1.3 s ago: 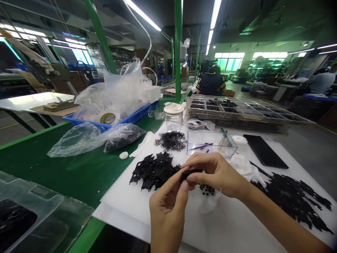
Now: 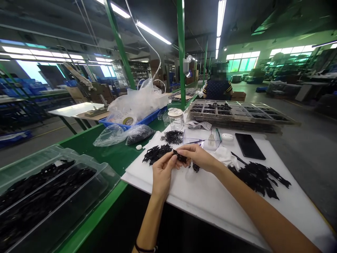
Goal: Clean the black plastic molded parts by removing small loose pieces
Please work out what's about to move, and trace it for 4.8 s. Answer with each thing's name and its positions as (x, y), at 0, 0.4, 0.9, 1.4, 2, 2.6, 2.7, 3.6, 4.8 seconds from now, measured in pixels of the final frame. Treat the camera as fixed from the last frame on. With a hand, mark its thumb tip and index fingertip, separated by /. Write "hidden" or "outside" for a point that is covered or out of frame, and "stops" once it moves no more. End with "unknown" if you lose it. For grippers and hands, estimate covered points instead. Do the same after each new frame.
black plastic molded part: (180, 157) (184, 151) (181, 141) (181, 140) (187, 134) hidden hidden (186, 133) (193, 145)
small white squeeze bottle: (190, 175) (190, 175) (190, 175) (190, 175) hidden hidden hidden (215, 139) (228, 137)
left hand: (177, 155)/(179, 151) (186, 149)/(182, 150) (183, 142)/(177, 145) (186, 146)/(181, 144) (192, 134)/(193, 134) (186, 115)/(188, 116) (183, 112)/(185, 116) (189, 133)/(185, 139) (197, 148)/(192, 152)
right hand: (177, 152)/(174, 156) (183, 147)/(177, 149) (183, 139)/(178, 143) (181, 142)/(182, 142) (193, 131)/(190, 135) unknown

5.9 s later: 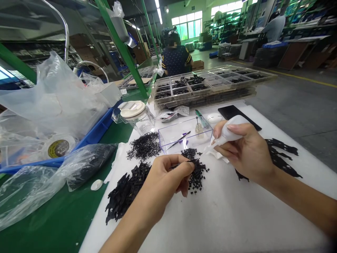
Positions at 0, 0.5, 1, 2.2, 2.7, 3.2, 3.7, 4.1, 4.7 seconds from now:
black plastic molded part: (185, 163) (186, 163) (186, 163) (185, 163) (186, 163) (186, 161) (168, 151) (164, 157) (143, 146)
small white squeeze bottle: (232, 129) (232, 129) (232, 130) (231, 131) (232, 132) (239, 127) (218, 138) (223, 200) (218, 208)
left hand: (194, 165)/(189, 180) (194, 165)/(189, 180) (194, 164)/(189, 181) (193, 165)/(188, 180) (194, 165)/(189, 180) (191, 163)/(186, 179) (178, 149)/(171, 169) (175, 154)/(167, 180) (155, 143)/(148, 170)
right hand: (225, 125)/(220, 140) (224, 126)/(219, 140) (224, 126)/(220, 141) (223, 128)/(220, 143) (223, 128)/(220, 143) (234, 118)/(224, 130) (210, 152)/(205, 138) (221, 206)/(216, 203) (248, 190)/(246, 176)

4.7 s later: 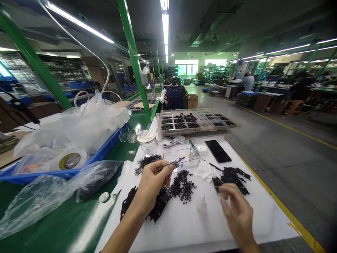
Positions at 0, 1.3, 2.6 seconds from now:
thin black-handled metal tool: (216, 167) (194, 149) (196, 145)
left hand: (175, 164)/(171, 177) (173, 162)/(171, 173) (169, 159)/(170, 168)
right hand: (217, 195)/(217, 187) (193, 142)/(192, 142) (195, 141)/(195, 142)

